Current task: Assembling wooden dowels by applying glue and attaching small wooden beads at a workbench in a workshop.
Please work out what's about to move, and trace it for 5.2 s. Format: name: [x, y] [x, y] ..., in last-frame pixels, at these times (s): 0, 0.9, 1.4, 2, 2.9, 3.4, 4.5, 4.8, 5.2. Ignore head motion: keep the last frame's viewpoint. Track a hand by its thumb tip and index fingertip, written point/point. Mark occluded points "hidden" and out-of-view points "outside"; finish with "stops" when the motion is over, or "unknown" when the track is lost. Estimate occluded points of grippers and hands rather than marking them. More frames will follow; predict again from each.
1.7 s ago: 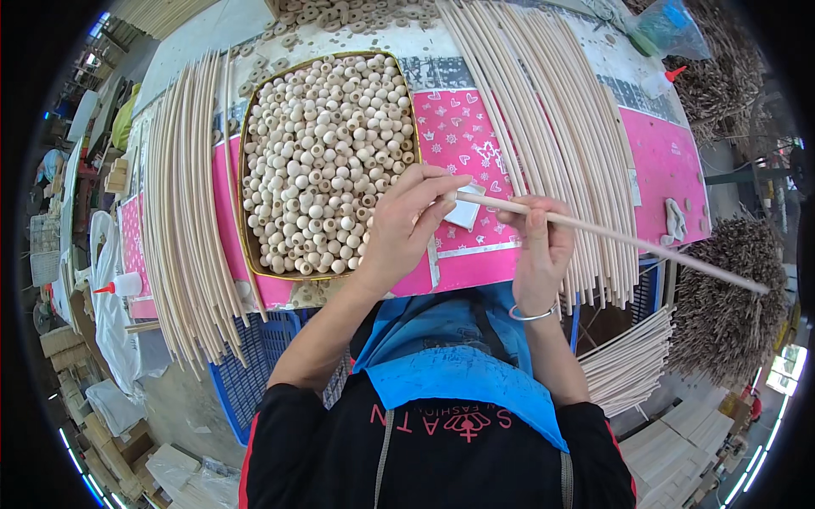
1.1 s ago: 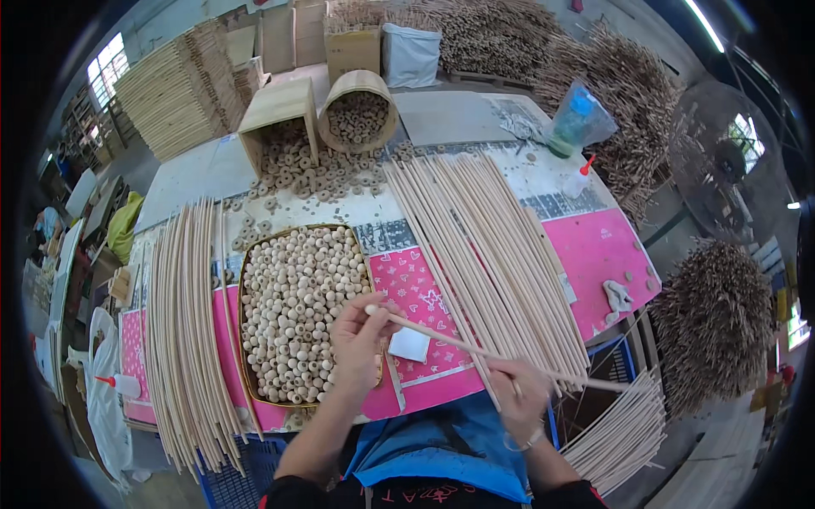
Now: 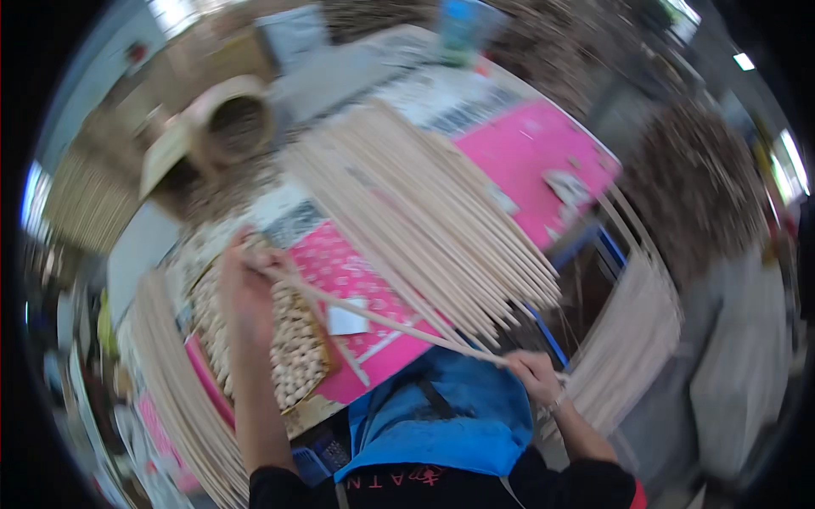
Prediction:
long wooden dowel: hidden hidden hidden [381, 214] [435, 214] [417, 235] [437, 263] [472, 285] [463, 307]
small wooden bead: hidden hidden hidden hidden [319, 315] [338, 310] [337, 326] [333, 306] [263, 291]
left hand: [227, 253]/[249, 226] [324, 323]/[331, 303] [286, 332]/[284, 315] [310, 326]/[301, 322] [321, 323]/[320, 309] [339, 318]/[338, 305] [337, 329]/[334, 312] [342, 305]/[333, 284] [263, 288]/[265, 265]
right hand: [510, 362]/[504, 363] [487, 299]/[488, 279] [466, 272]/[465, 263] [342, 295]/[344, 289] [382, 271]/[380, 271] [380, 262]/[373, 264] [386, 297]/[378, 293] [396, 298]/[385, 297] [510, 318]/[517, 294]

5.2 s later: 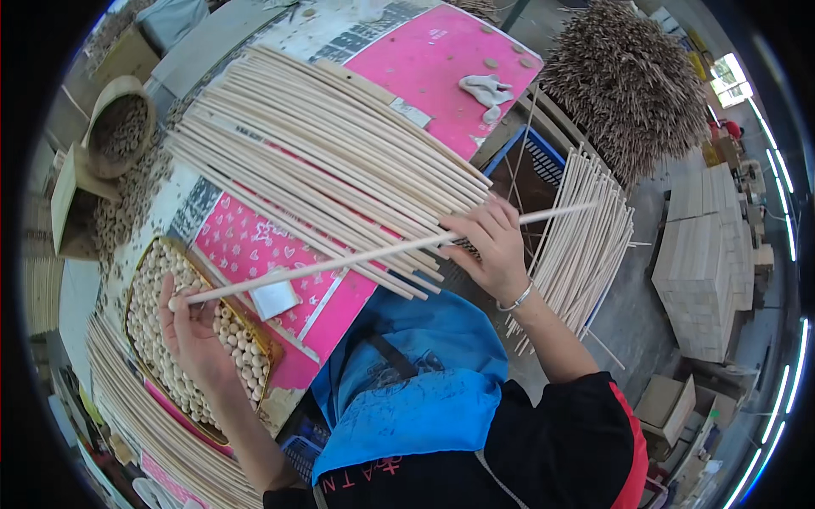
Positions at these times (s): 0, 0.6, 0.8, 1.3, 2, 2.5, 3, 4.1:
long wooden dowel: [388, 251] [557, 197] hidden hidden hidden hidden hidden hidden
small wooden bead: [177, 304] [574, 94] hidden hidden hidden hidden hidden hidden
long wooden dowel: hidden hidden hidden hidden hidden [262, 179] [273, 168] [319, 181]
small wooden bead: hidden hidden hidden hidden hidden [240, 319] [243, 320] [259, 301]
left hand: [175, 302]/[170, 275] [339, 189]/[332, 152] [313, 239]/[316, 212] [230, 314]/[229, 292] [234, 310]/[227, 300] [242, 325]/[239, 312] [247, 326]/[241, 312] [263, 307]/[258, 291]
right hand: [447, 248]/[450, 219] [547, 247]/[539, 242] [570, 265]/[570, 264] [399, 234]/[398, 220] [395, 199]/[394, 194] [249, 275]/[250, 268] [255, 262]/[259, 255] [283, 230]/[276, 237]

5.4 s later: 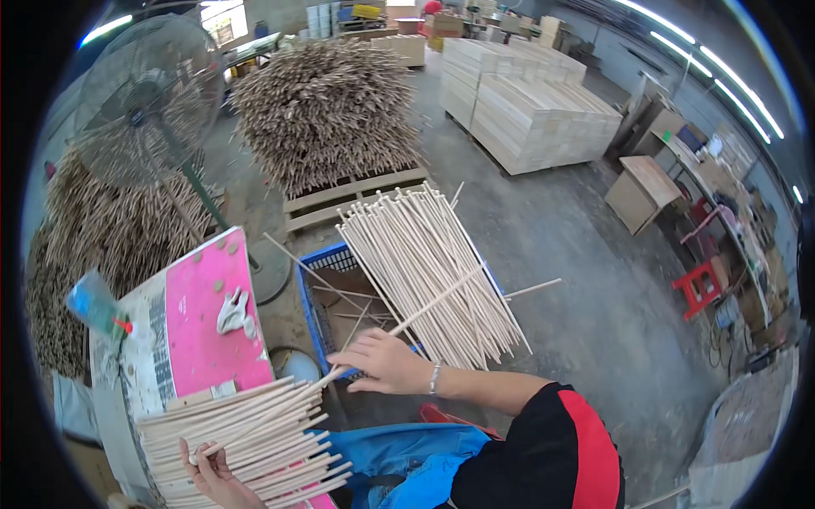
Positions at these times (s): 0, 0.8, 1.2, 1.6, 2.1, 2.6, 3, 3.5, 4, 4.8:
long wooden dowel: [350, 363] [347, 306] [409, 277] hidden hidden hidden hidden hidden hidden hidden
small wooden bead: [195, 458] [266, 242] hidden hidden hidden hidden hidden hidden hidden hidden
long wooden dowel: hidden hidden hidden hidden hidden [217, 497] outside [210, 503] [216, 487] [226, 505]
left hand: [196, 453]/[180, 438] [237, 364]/[217, 345] [247, 443]/[240, 427] outside/[252, 505] outside outside outside outside outside outside
right hand: [349, 385]/[336, 359] [406, 348]/[400, 349] [428, 316]/[428, 297] [313, 340]/[303, 332] [290, 457]/[287, 453] outside outside outside [232, 507]/[238, 506] outside

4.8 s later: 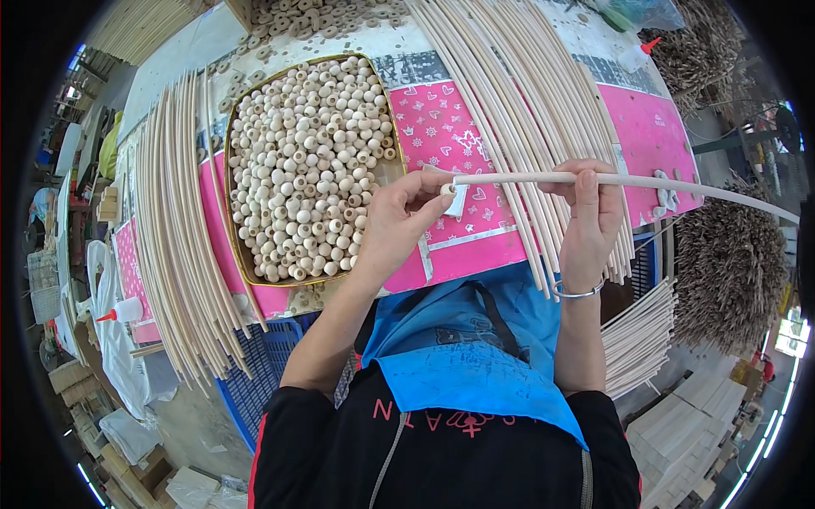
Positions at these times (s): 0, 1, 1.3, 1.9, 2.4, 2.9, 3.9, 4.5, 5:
long wooden dowel: [627, 181] [610, 226] [579, 247] [577, 285] hidden hidden hidden hidden hidden
small wooden bead: [448, 190] [447, 182] [433, 179] [547, 112] hidden hidden hidden hidden hidden
long wooden dowel: hidden hidden hidden hidden hidden hidden hidden [503, 135] [588, 127]
left hand: [448, 199]/[450, 182] [455, 195]/[461, 170] [455, 177]/[455, 151] [552, 115]/[563, 99] [541, 245]/[547, 226] [470, 241]/[482, 220] [388, 208]/[387, 197] [395, 198]/[392, 188] [398, 202]/[410, 180]
right hand: [593, 172]/[572, 168] [581, 214]/[562, 204] [547, 257]/[535, 250] [562, 327]/[560, 318] [599, 367]/[601, 371] [559, 235]/[569, 223] [519, 232]/[532, 226] [534, 213]/[538, 212] [504, 163]/[508, 158]

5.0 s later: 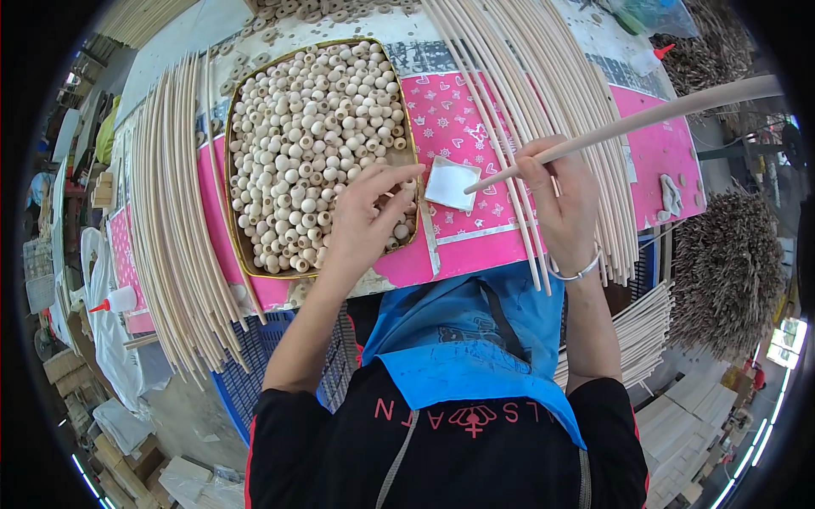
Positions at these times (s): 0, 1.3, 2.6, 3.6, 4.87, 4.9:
long wooden dowel: [609, 130] [639, 183] [630, 216] [573, 264] hidden hidden
small wooden bead: hidden [445, 178] [452, 187] [430, 88] hidden hidden
left hand: [408, 193]/[421, 171] [446, 187]/[447, 171] [445, 191]/[450, 172] [430, 76]/[449, 78] [392, 177]/[403, 154] [383, 174]/[394, 152]
right hand: [523, 160]/[526, 154] [626, 176]/[604, 168] [613, 214]/[593, 202] [584, 308]/[589, 301] [551, 224]/[556, 221] [550, 220]/[554, 218]

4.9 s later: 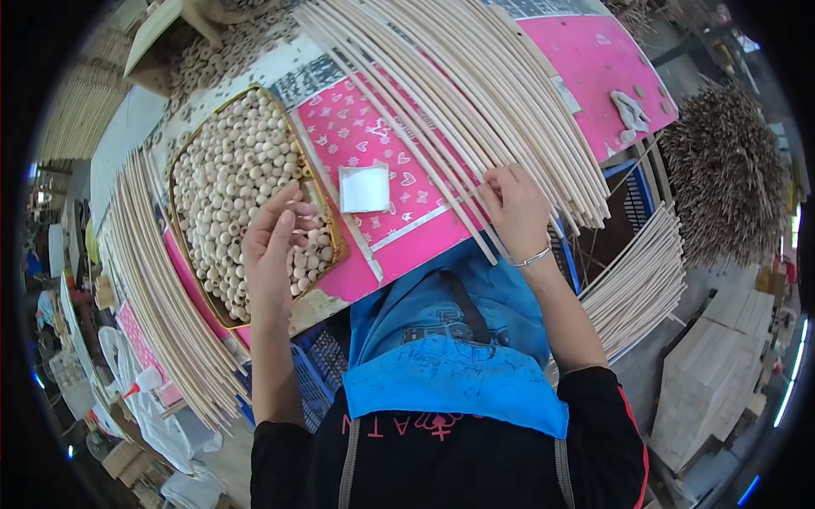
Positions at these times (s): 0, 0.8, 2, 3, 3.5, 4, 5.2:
long wooden dowel: hidden [470, 47] [509, 72] [543, 136] [585, 166] [533, 192] hidden
small wooden bead: hidden hidden [328, 186] [355, 186] [349, 181] [282, 141] hidden
left hand: [288, 212]/[295, 187] [305, 175]/[306, 169] [326, 192]/[331, 179] [346, 191]/[357, 175] [341, 184]/[353, 166] [301, 139]/[291, 117] [443, 194]/[454, 176]
right hand: [486, 187]/[491, 183] [481, 134]/[476, 122] [409, 132]/[405, 137] [445, 149]/[425, 155] [447, 162]/[433, 163] [549, 211]/[565, 192] [643, 240]/[651, 230]

